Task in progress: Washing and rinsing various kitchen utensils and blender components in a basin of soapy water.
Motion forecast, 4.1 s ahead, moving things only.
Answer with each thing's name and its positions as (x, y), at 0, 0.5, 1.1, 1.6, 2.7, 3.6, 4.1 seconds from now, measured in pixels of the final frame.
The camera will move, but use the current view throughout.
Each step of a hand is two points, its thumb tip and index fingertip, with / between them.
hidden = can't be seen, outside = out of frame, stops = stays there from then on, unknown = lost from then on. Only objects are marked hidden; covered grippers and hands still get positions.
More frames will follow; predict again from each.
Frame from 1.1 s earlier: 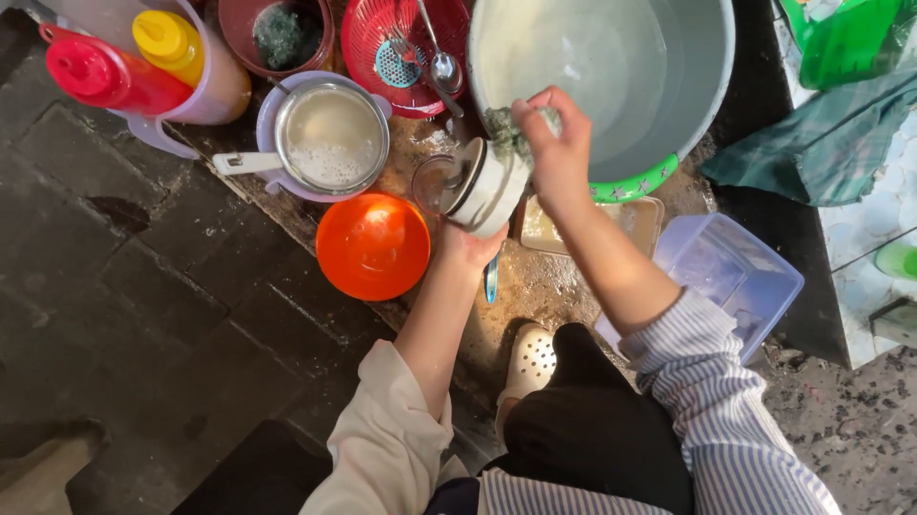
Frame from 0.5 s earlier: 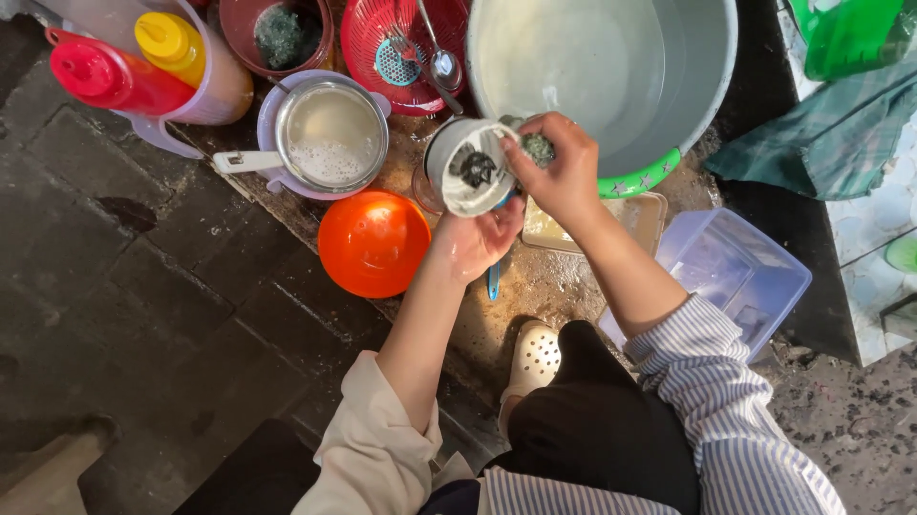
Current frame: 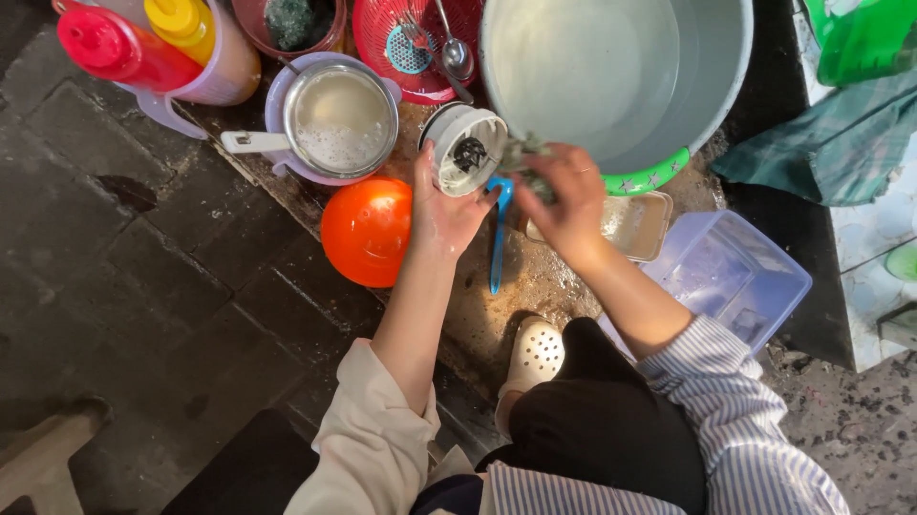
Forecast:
white blender blade base: (464, 149) (469, 160) (471, 149) (464, 152) (480, 135) (477, 136) (483, 141)
grey-green scouring pad: (529, 164) (487, 238) (473, 217) (492, 152) (498, 216) (467, 197) (468, 193)
left hand: (427, 136)/(471, 134) (436, 163)/(457, 151) (438, 147)/(448, 143) (441, 144)/(457, 139) (460, 137)/(462, 123) (427, 124)/(465, 122) (444, 125)/(473, 132)
right hand: (515, 170)/(527, 157) (467, 218)/(467, 190) (466, 229)/(459, 200) (500, 154)/(510, 128) (478, 178)/(469, 167) (469, 199)/(456, 189) (477, 201)/(463, 186)

